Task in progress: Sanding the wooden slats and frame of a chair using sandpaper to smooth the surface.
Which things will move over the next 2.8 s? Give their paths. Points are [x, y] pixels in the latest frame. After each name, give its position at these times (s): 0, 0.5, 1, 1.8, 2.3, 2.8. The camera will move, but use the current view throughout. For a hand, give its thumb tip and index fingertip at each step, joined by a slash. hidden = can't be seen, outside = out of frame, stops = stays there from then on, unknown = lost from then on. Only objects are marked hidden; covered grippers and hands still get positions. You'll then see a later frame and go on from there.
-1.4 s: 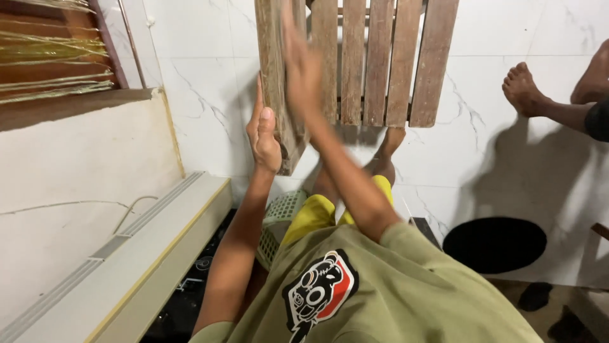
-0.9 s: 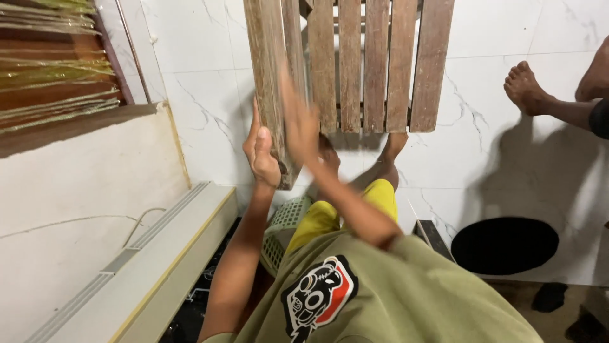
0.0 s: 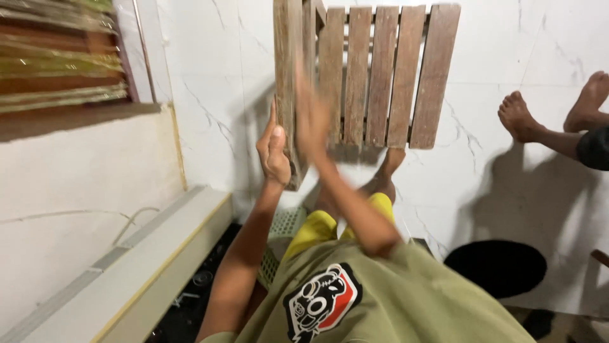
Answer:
small piece of sandpaper: [299, 69] [296, 55] [297, 11] [298, 93] [300, 81] [304, 141]
right hand: [306, 75]/[296, 88] [302, 67]/[297, 44] [300, 43]/[297, 12] [303, 118]/[299, 99] [300, 101]/[301, 75] [301, 142]/[303, 122]

